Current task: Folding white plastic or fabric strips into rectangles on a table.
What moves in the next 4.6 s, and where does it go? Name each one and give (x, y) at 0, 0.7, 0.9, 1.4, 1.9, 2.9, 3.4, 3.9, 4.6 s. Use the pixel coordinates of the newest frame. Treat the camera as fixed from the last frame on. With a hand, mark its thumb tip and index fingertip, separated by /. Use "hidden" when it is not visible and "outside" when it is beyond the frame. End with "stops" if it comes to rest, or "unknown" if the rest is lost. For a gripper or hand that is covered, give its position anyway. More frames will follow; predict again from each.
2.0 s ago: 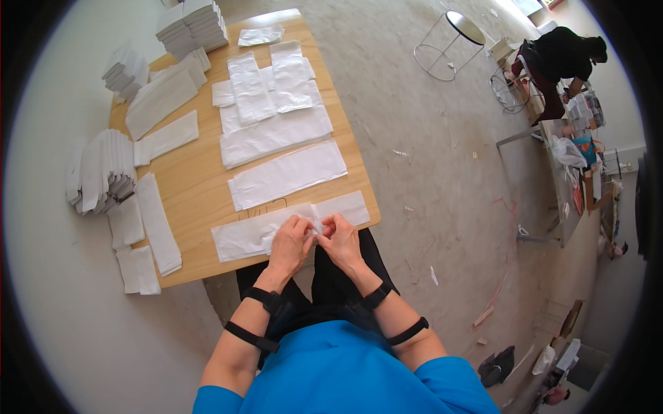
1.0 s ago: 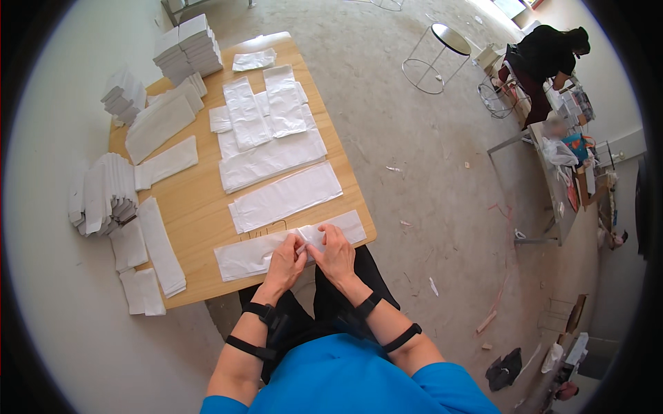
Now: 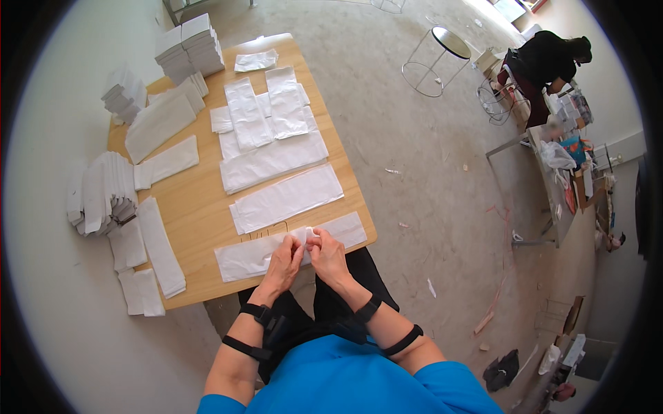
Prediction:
white plastic strip: (324, 236) (319, 241) (317, 242) (323, 239) (315, 241) (292, 249) stops
white plastic strip with a folded cuff: (256, 257) (234, 264) stops
left hand: (301, 248)/(296, 247) (184, 291)/(178, 291) (291, 262)/(291, 257) (313, 252)/(310, 234) (311, 251)/(304, 230) (272, 253)/(257, 241) (268, 248)/(271, 247) (261, 254)/(262, 258) (266, 253)/(266, 257)
right hand: (316, 244)/(315, 230) (317, 240)/(318, 225) (351, 226)/(355, 220) (361, 227)/(365, 229) (331, 235)/(336, 220) (317, 235)/(322, 237) stops

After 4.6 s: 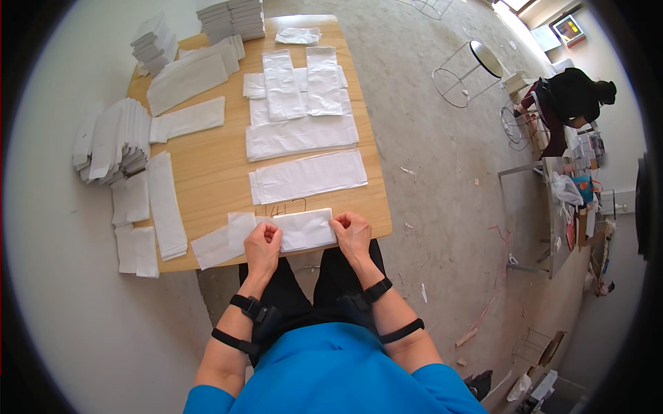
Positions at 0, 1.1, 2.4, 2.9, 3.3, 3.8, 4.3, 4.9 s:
white plastic strip with a folded cuff: (235, 237) (267, 240) (320, 223) stops
left hand: (278, 229)/(276, 233) (287, 270)/(281, 263) (277, 266)/(272, 245) (274, 267)/(271, 244) (275, 266)/(268, 239) unknown
right hand: (334, 221)/(338, 222) (274, 262)/(281, 235) (354, 219)/(358, 209) (371, 224)/(388, 217) (365, 219)/(384, 207) (366, 218)/(383, 204) (300, 227)/(302, 221) (296, 228)/(301, 220)

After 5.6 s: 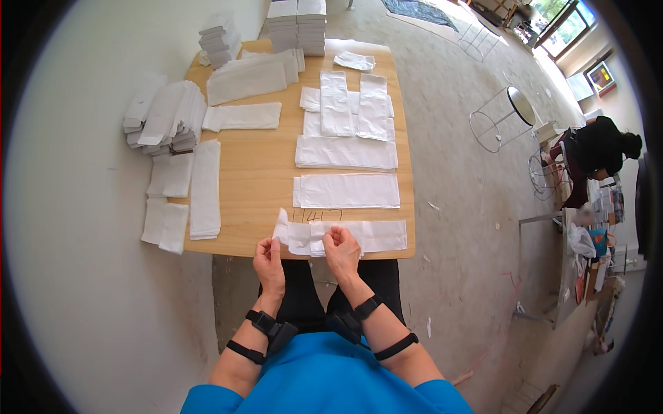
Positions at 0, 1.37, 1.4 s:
white plastic strip with a folded cuff: (342, 236) (358, 238) (357, 238)
left hand: (279, 241)/(279, 242) (313, 244)/(313, 232) (313, 244)/(312, 232)
right hand: (327, 234)/(332, 230) (354, 237)/(360, 246) (354, 237)/(360, 246)

